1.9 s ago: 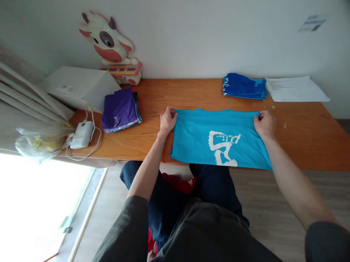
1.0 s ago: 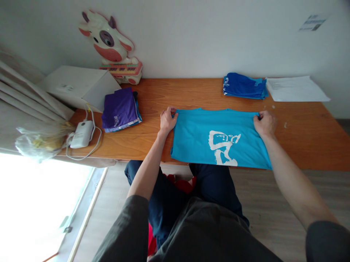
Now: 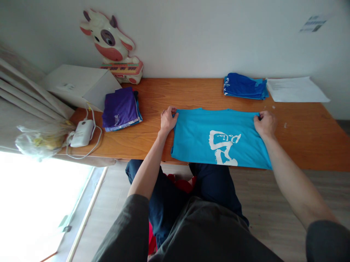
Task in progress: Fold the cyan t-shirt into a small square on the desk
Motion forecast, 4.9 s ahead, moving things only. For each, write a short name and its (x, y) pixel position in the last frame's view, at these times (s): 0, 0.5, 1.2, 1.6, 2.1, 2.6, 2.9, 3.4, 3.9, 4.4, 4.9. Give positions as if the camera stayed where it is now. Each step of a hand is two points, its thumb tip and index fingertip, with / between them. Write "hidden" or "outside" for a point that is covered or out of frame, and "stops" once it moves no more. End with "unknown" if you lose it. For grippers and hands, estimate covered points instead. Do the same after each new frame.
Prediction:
left hand: (177, 114)/(177, 110) (177, 114)/(177, 110) (177, 114)/(177, 110) (176, 115)/(177, 110) (177, 113)/(177, 110) (177, 114)/(177, 110) (177, 114)/(177, 110) (177, 114)/(177, 110) (177, 114)/(177, 109) (177, 114)/(178, 110) (166, 152)/(167, 150)
right hand: (257, 116)/(257, 116) (256, 116)/(257, 116) (256, 116)/(257, 116) (256, 116)/(257, 116) (257, 116)/(257, 115) (257, 115)/(257, 115) (257, 116)/(257, 115) (257, 116)/(257, 115) (256, 116)/(256, 115) (256, 115)/(258, 112) (277, 166)/(276, 163)

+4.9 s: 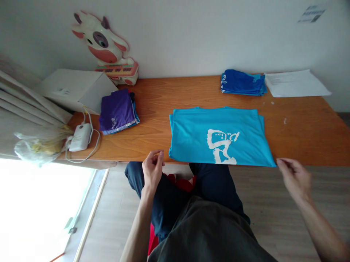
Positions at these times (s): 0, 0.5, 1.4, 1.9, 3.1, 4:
cyan t-shirt: (219, 137) (219, 137) (221, 142) (221, 133) (209, 136) (211, 135)
left hand: (163, 153)/(164, 152) (172, 157)/(172, 154) (173, 162)/(168, 167) (166, 151)/(163, 144) (165, 130)/(164, 128) (163, 127)/(157, 125)
right hand: (276, 163)/(275, 161) (268, 166)/(271, 165) (276, 166)/(284, 168) (286, 147)/(290, 139) (250, 122)/(252, 121) (253, 119)/(258, 114)

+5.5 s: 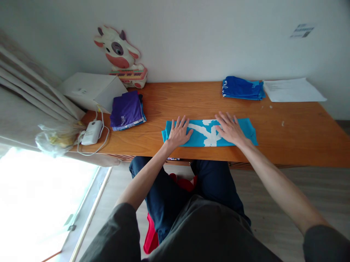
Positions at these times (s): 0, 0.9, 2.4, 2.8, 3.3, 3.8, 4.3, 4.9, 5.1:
cyan t-shirt: (209, 133) (208, 133) (181, 132) (182, 133) (182, 134) (182, 136) (181, 137) (175, 138) (174, 136)
left hand: (193, 130)/(189, 119) (191, 133)/(187, 120) (160, 131)/(156, 122) (148, 133)/(149, 126) (146, 140)/(143, 131) (143, 145)/(131, 141) (144, 150)/(139, 151) (133, 148)/(133, 148) (136, 129)/(141, 129)
right hand: (216, 126)/(215, 115) (230, 125)/(232, 115) (200, 126)/(200, 114) unknown

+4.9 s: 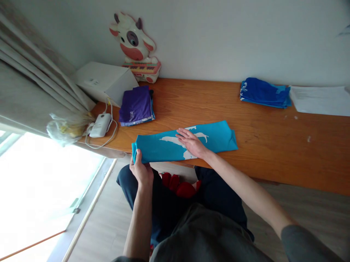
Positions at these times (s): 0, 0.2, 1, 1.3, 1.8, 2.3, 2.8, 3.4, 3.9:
cyan t-shirt: (185, 143) (184, 141) (207, 134) (209, 140) (210, 139) (213, 137) stops
left hand: (140, 148)/(139, 147) (146, 130)/(151, 130) (217, 172)/(210, 176) (219, 174)/(210, 179) (217, 175)/(209, 179) (211, 168)/(204, 175) (208, 163)/(202, 174) (215, 137)/(211, 126) (217, 140)/(208, 127)
right hand: (180, 136)/(177, 128) (193, 126)/(183, 126) (220, 129)/(226, 110) (225, 138)/(223, 124) (228, 136)/(226, 123) (230, 137)/(229, 121) (230, 141)/(231, 126) (232, 137)/(239, 130) unknown

